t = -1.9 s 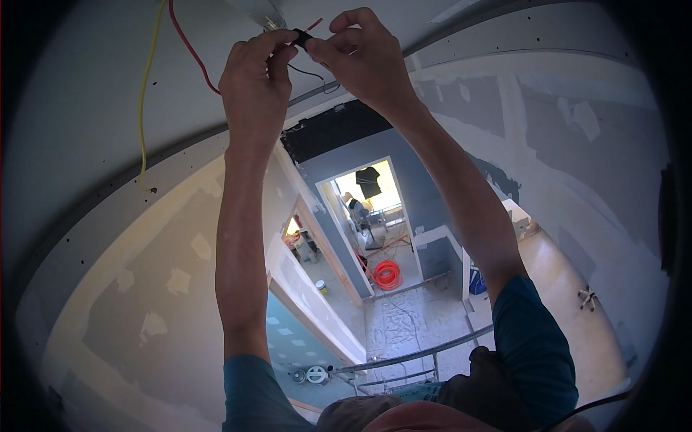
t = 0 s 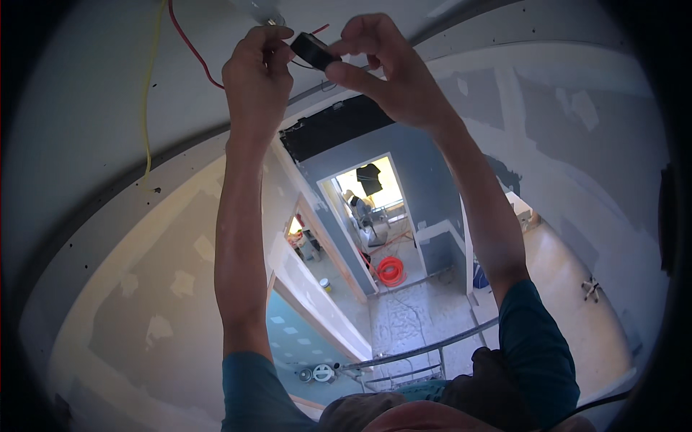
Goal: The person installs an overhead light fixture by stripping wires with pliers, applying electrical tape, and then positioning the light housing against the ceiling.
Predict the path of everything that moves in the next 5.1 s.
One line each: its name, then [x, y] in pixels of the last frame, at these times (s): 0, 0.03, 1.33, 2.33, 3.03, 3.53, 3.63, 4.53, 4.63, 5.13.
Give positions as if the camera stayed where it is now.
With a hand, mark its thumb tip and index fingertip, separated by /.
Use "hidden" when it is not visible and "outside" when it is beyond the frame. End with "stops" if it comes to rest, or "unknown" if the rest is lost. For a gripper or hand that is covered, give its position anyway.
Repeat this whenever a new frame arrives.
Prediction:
black electrical tape roll: [315, 52] [315, 53] [327, 52] [318, 33] [326, 35] [387, 49] [397, 51] [454, 74] [472, 113] hidden
red electrical wire: [202, 65] [201, 65] [198, 64] [205, 65] [206, 72] [207, 75] [205, 77] [196, 100] [194, 96] [217, 97]
left hand: [282, 51]/[292, 41] [282, 49]/[291, 38] [285, 44]/[288, 36] [290, 38]/[291, 29] [313, 30]/[310, 26] [311, 29]/[305, 33] [309, 27]/[304, 32] [300, 51]/[290, 49] [300, 57]/[289, 53] [322, 62]/[316, 58]
right hand: [330, 71]/[337, 36] [327, 82]/[338, 41] [330, 75]/[342, 46] [326, 52]/[345, 29] [331, 46]/[334, 30] [322, 36]/[314, 26] [319, 36]/[311, 26] [437, 69]/[445, 71] [463, 101]/[464, 104] [108, 267]/[99, 238]

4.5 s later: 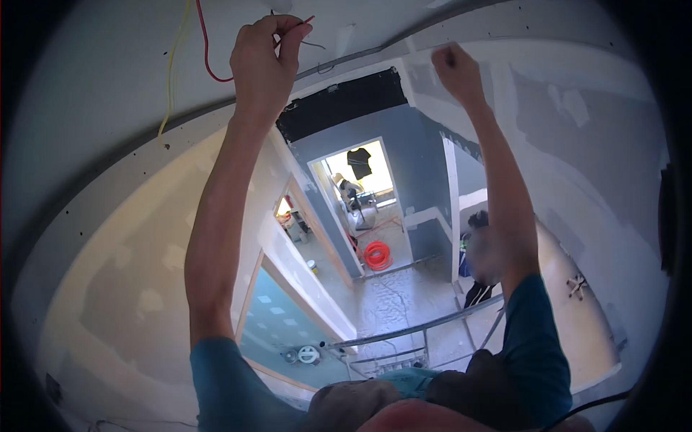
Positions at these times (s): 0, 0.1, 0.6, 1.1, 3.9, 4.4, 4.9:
black electrical tape roll: [450, 59] [464, 96] hidden hidden hidden hidden hidden
red electrical wire: [206, 65] [205, 62] [231, 66] [207, 88] hidden hidden hidden
long white light housing: outside outside outside [100, 151] hidden hidden hidden
left hand: [307, 27]/[297, 24] [306, 32]/[296, 28] [325, 38]/[321, 34] [286, 53]/[282, 42] unknown
right hand: [434, 53]/[441, 56] [456, 84]/[458, 87] [115, 201]/[112, 171] [122, 198]/[123, 180] unknown

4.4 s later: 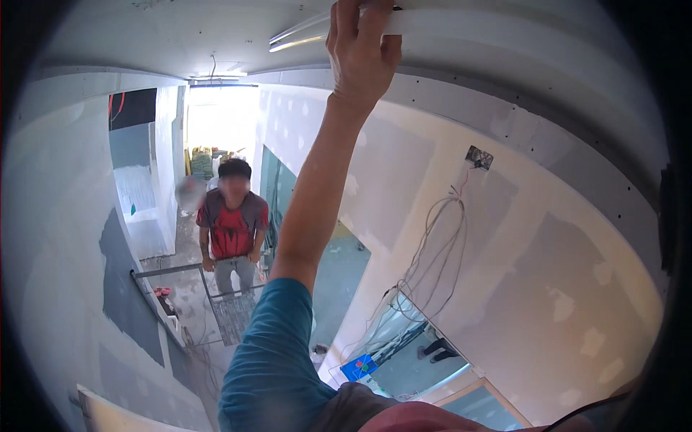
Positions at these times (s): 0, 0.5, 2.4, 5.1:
long white light housing: [416, 15] [422, 9] [614, 126] [609, 120]
white tube lamp: [432, 26] [422, 20] [611, 165] [595, 159]
left hand: [379, 30]/outside [385, 17]/outside [360, 65]/[347, 47] unknown

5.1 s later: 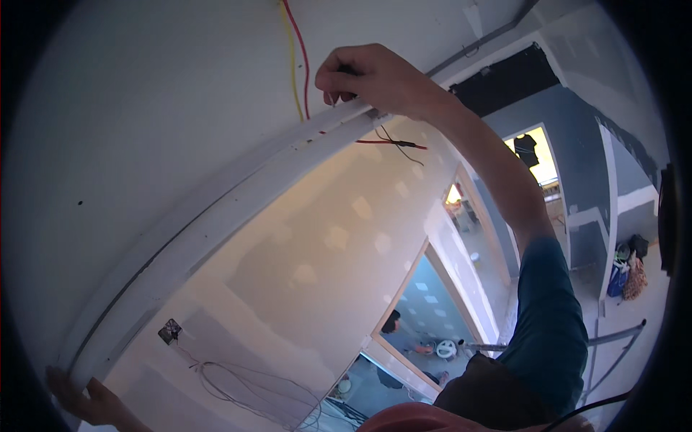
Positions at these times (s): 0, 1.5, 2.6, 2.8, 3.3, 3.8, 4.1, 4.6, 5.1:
black electrical tape roll: [347, 71] [367, 120] [380, 143] [365, 154] [431, 100] [409, 177] [353, 198] [302, 208] [169, 145]
long white light housing: [178, 221] [258, 256] [282, 270] [276, 281] [236, 266] [126, 169] [70, 191] [51, 171] hidden
white tube lamp: [195, 240] hidden hidden hidden hidden [139, 185] [78, 210] [62, 192] [18, 228]
small metal screw: [332, 102] [352, 149] [361, 169] [351, 157] hidden hidden hidden [275, 215] [166, 110]
right hand: [329, 80]/[333, 88] [337, 139]/[335, 137] [353, 151]/[356, 155] [349, 133]/[350, 137] [447, 109]/[436, 103] [381, 195]/[386, 184] [328, 218]/[326, 201] [279, 225]/[278, 213] [160, 120]/[158, 123]

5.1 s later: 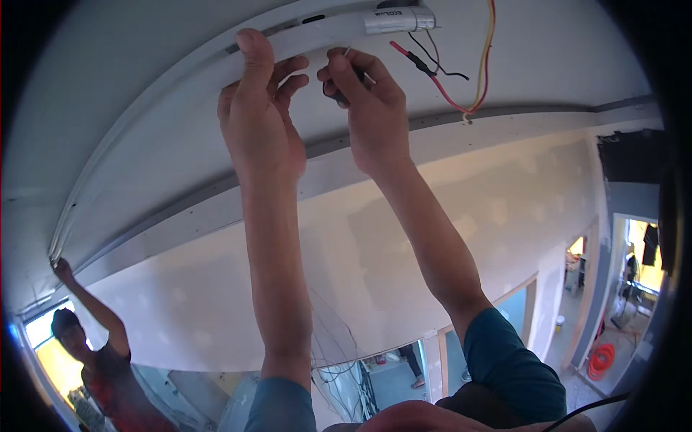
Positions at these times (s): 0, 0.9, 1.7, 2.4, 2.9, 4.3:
black electrical tape roll: [344, 82] [329, 71] [316, 90] [273, 127] hidden [261, 115]
long white light housing: [157, 92] [189, 79] [168, 113] [124, 147] [98, 186] [173, 105]
white tube lamp: [168, 108] [191, 95] [186, 121] [169, 127] [103, 197] [179, 125]
small metal screw: [347, 52] hidden hidden [259, 106] hidden [268, 98]
left hand: [247, 30]/[289, 51] [234, 133]/[181, 141] [159, 148]/[153, 118] [152, 148]/[151, 117] [167, 132]/[165, 118] [154, 142]/[152, 117]
right hand: [340, 59]/[336, 60] [316, 59]/[311, 64] [297, 74]/[297, 92] [250, 115]/[247, 117] [139, 210]/[141, 200] [224, 83]/[245, 115]

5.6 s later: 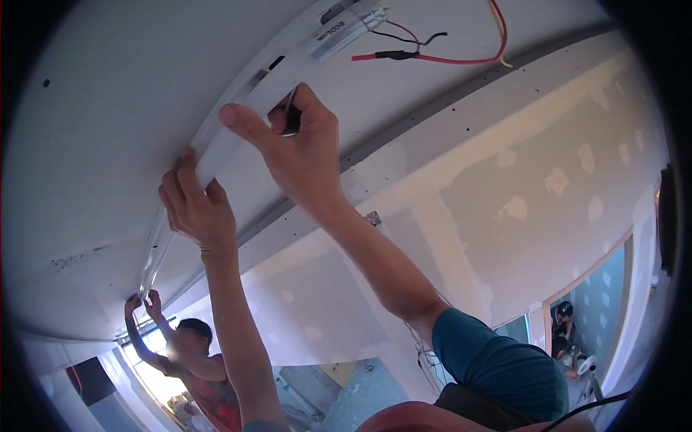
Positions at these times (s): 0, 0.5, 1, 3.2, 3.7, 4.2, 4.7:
black electrical tape roll: [291, 119] [311, 121] hidden hidden hidden hidden [296, 113]
long white light housing: [200, 140] [195, 164] [184, 167] hidden hidden [188, 234] [201, 149]
white tube lamp: [214, 154] [232, 163] [230, 188] [293, 387] [274, 392] [273, 405] hidden
small metal screw: [291, 99] [317, 106] hidden hidden hidden hidden [292, 97]
left hand: [204, 176]/[190, 150] [209, 177]/[202, 148] [198, 206]/[190, 174] [336, 410]/[339, 410] [332, 426]/[333, 429] [344, 409]/[345, 398] [219, 168]/[180, 155]
right hand: [227, 118]/[279, 125] [280, 104]/[294, 114] [247, 100]/[267, 112] unknown

